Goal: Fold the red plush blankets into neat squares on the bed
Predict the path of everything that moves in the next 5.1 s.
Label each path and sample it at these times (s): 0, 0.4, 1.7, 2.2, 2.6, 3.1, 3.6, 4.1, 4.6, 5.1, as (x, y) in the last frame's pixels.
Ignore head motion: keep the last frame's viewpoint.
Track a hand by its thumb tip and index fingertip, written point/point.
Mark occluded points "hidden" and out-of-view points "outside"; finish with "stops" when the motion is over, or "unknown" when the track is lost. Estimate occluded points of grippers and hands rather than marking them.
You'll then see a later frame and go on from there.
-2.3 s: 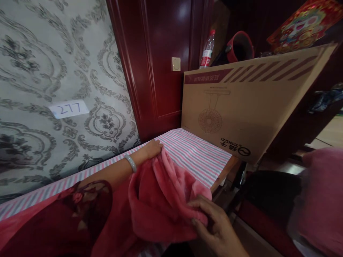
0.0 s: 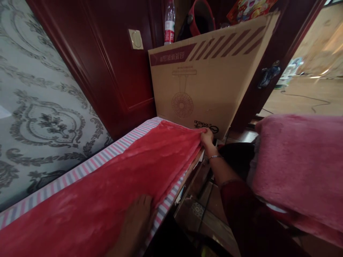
red plush blanket: (115, 187) (118, 186) (128, 179) (132, 183) (135, 179) (142, 176) (139, 173) (137, 173) (102, 199) (97, 203)
left hand: (149, 208)/(150, 206) (144, 217)/(154, 211) (144, 198)/(146, 180) (126, 186)/(133, 176) (119, 151)/(114, 158) (117, 152)/(116, 155) (119, 152)/(118, 156) (120, 150)/(118, 156) (158, 196)/(162, 179) (167, 200)/(168, 180)
right hand: (202, 132)/(203, 129) (204, 137)/(206, 131) (169, 119)/(169, 117) (168, 124)/(171, 123) (169, 119)/(170, 123) (170, 118)/(171, 119) (168, 120)/(169, 120) (174, 138)/(175, 133) (184, 147)/(183, 140) (177, 164)/(174, 155)

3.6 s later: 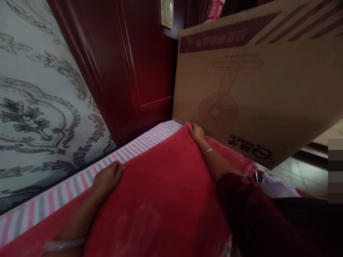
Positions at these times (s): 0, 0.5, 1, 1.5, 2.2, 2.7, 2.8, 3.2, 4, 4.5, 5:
red plush blanket: (147, 200) (147, 202) outside outside outside (108, 228) (101, 232) outside outside outside hidden
left hand: (123, 166)/(120, 170) (124, 163)/(121, 170) outside/(193, 232) outside/(202, 235) (169, 245)/(167, 211) (164, 234)/(164, 204) (165, 237)/(166, 207) outside/(178, 223) unknown
right hand: (190, 126)/(190, 126) (200, 154)/(200, 146) (219, 172)/(215, 160) (214, 203)/(206, 184) (177, 203)/(172, 184) (207, 168)/(206, 156) (217, 164)/(218, 154) (218, 165)/(217, 156) (220, 168)/(220, 159) (207, 178)/(206, 166) outside

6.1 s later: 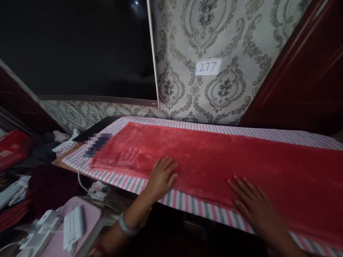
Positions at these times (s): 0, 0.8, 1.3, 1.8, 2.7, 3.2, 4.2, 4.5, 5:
red plush blanket: (204, 163) (190, 158) (190, 157) (199, 163) (240, 169) (246, 171) (256, 173) (251, 172) (245, 170)
left hand: (175, 175)/(177, 164) (102, 166)/(99, 161) (98, 159)/(94, 166) (99, 150)/(97, 152) (191, 185)/(200, 181) (197, 178)/(208, 174) (208, 193)/(219, 184) (197, 164)/(201, 154) (182, 134)/(179, 128)
right hand: (235, 201)/(227, 182) (192, 193)/(186, 177) (192, 194)/(186, 177) (189, 192)/(183, 175) (208, 150)/(207, 145) (205, 134)/(209, 123) (209, 133)/(214, 125) (209, 136)/(209, 127) (210, 135)/(209, 128)

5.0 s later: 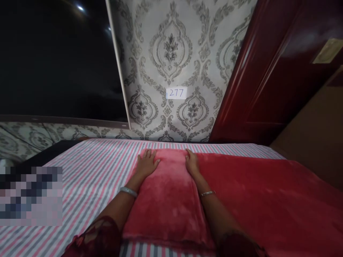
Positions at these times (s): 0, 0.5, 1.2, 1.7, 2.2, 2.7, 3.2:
red plush blanket: (222, 193) (226, 196) (218, 200) (190, 195) (166, 185) (144, 191) (151, 196)
left hand: (158, 159)/(155, 151) (158, 158)/(156, 150) (140, 168)/(137, 159) (127, 217)/(131, 204) (126, 226)/(128, 208) (48, 212)/(51, 205) (56, 215)/(55, 204)
right hand: (187, 156)/(185, 149) (189, 155)/(187, 148) (172, 176)/(170, 167) (164, 159)/(161, 151) (162, 153)/(162, 153) (127, 151)/(128, 147) (136, 158)/(136, 148)

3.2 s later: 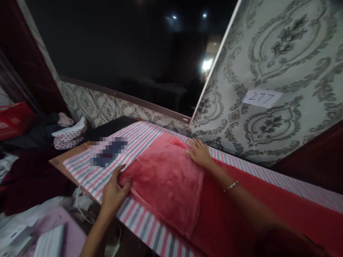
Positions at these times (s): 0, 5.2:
red plush blanket: (206, 200) (216, 197)
left hand: (130, 178)/(124, 166) (238, 168)/(233, 166)
right hand: (185, 152)/(186, 142) outside/(268, 226)

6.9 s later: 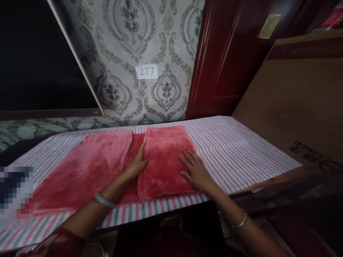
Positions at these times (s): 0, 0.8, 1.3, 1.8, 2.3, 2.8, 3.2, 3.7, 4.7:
red plush blanket: (126, 166) (127, 165) (130, 169) (131, 169) (131, 170) (126, 170) (128, 167) (129, 166) (135, 168)
left hand: (151, 159)/(145, 141) (149, 180)/(142, 159) (147, 142)/(138, 138) (149, 127)/(147, 128) (147, 131)/(145, 131) (149, 133)/(148, 132) (149, 150)/(143, 138) (148, 167)/(141, 150) (141, 187)/(145, 172)
right hand: (182, 168)/(179, 154) (181, 171)/(179, 158) (175, 142)/(175, 134) (172, 138)/(173, 133) (172, 139)/(172, 134) (172, 138)/(173, 133) (173, 138)/(173, 133) (192, 152)/(193, 145) (197, 169)/(193, 162)

